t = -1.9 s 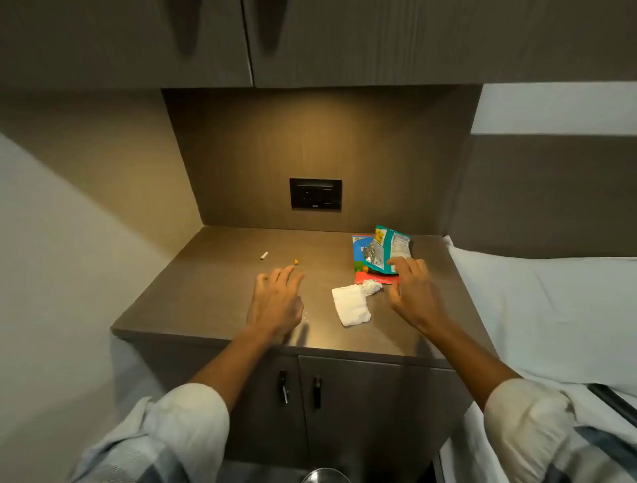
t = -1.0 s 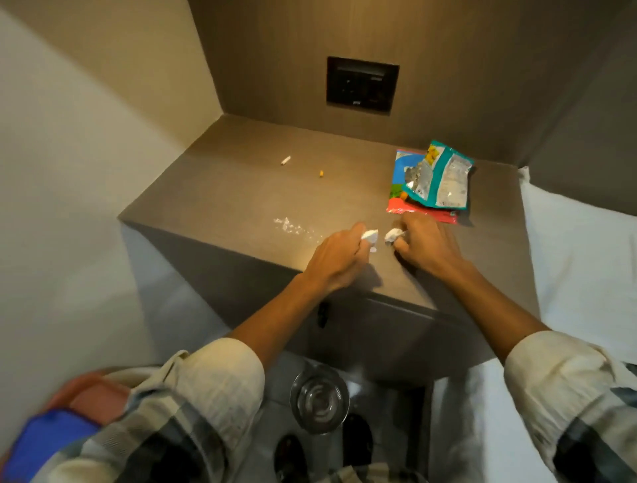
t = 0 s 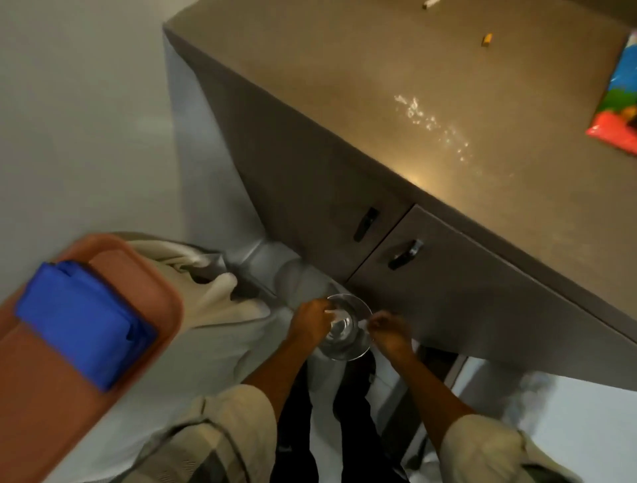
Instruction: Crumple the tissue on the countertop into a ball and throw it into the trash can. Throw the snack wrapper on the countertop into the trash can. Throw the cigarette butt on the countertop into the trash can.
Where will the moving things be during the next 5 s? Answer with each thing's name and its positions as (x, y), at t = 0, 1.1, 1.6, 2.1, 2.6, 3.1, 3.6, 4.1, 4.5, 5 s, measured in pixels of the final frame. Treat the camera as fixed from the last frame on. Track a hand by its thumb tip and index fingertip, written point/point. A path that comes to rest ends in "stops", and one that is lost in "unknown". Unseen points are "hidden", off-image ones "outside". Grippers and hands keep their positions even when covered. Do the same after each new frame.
teal snack wrapper: outside outside outside (431, 259) (356, 327) (339, 329) hidden hidden hidden hidden
blue and red snack wrapper: (619, 100) (619, 100) (628, 94) (385, 188) (318, 330) (340, 324) stops
white cigarette butt: (431, 3) (431, 3) (431, 3) (431, 3) (431, 3) (431, 3) (431, 3) (433, 1) (455, 22) (357, 245)
orange cigarette butt: (487, 40) (487, 40) (487, 40) (487, 40) (487, 40) (487, 40) (487, 40) (503, 60) (517, 78) hidden
left hand: (331, 313)/(332, 310) outside outside (355, 275)/(362, 272) (317, 337)/(318, 343) (330, 331)/(331, 331) (416, 63)/(431, 32) outside (470, 4)/(456, 10) (342, 243)/(343, 234)
right hand: (370, 327)/(367, 324) outside outside (443, 299)/(448, 278) (370, 334)/(373, 330) (366, 338)/(363, 341) (449, 116)/(432, 113) (494, 30)/(476, 29) (528, 67)/(518, 63) (397, 252)/(384, 234)

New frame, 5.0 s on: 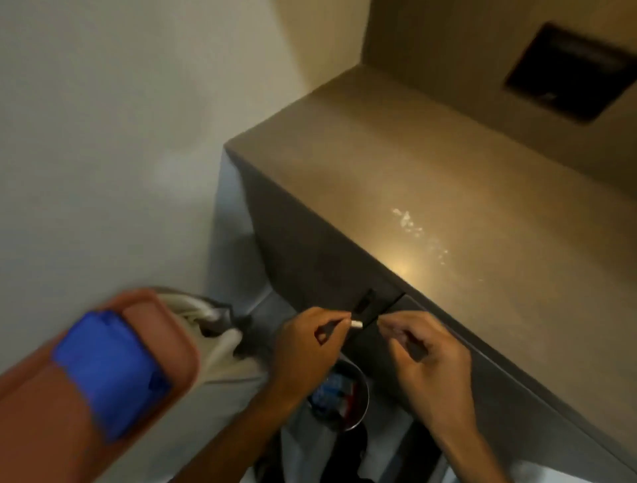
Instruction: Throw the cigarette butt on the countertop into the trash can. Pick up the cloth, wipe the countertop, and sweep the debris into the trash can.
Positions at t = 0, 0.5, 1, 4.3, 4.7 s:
white cigarette butt: (355, 324) (328, 404) hidden hidden hidden
blue cloth: (111, 371) (111, 371) (111, 371) (467, 237) (482, 223)
metal mesh trash can: (337, 394) (337, 394) (337, 394) hidden (314, 352)
left hand: (344, 324)/(344, 316) (321, 403)/(324, 403) (326, 410)/(329, 403) unknown
right hand: (386, 339)/(376, 324) (351, 396)/(351, 401) (364, 419)/(362, 421) (489, 259)/(497, 255) (477, 238)/(469, 216)

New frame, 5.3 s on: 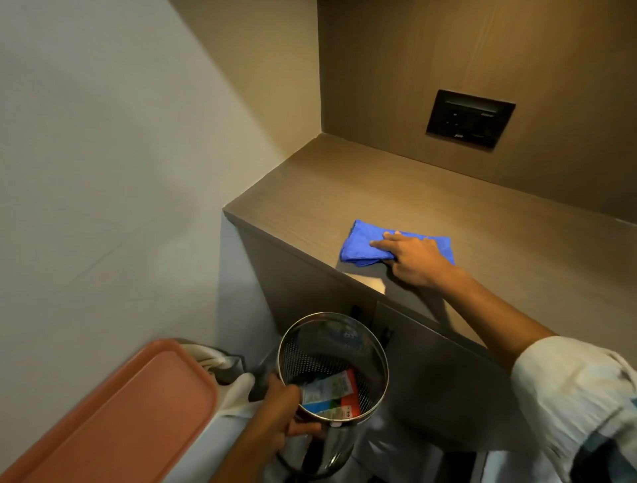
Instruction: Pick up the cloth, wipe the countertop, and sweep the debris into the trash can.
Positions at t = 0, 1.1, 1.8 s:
blue cloth: (393, 247) (458, 307) (364, 419)
metal mesh trash can: (331, 376) (334, 364) (327, 433)
left hand: (305, 382)/(295, 372) (301, 393)/(298, 359) (318, 446)/(305, 442)
right hand: (395, 260)/(371, 241) (443, 319)/(444, 292) (359, 423)/(369, 409)

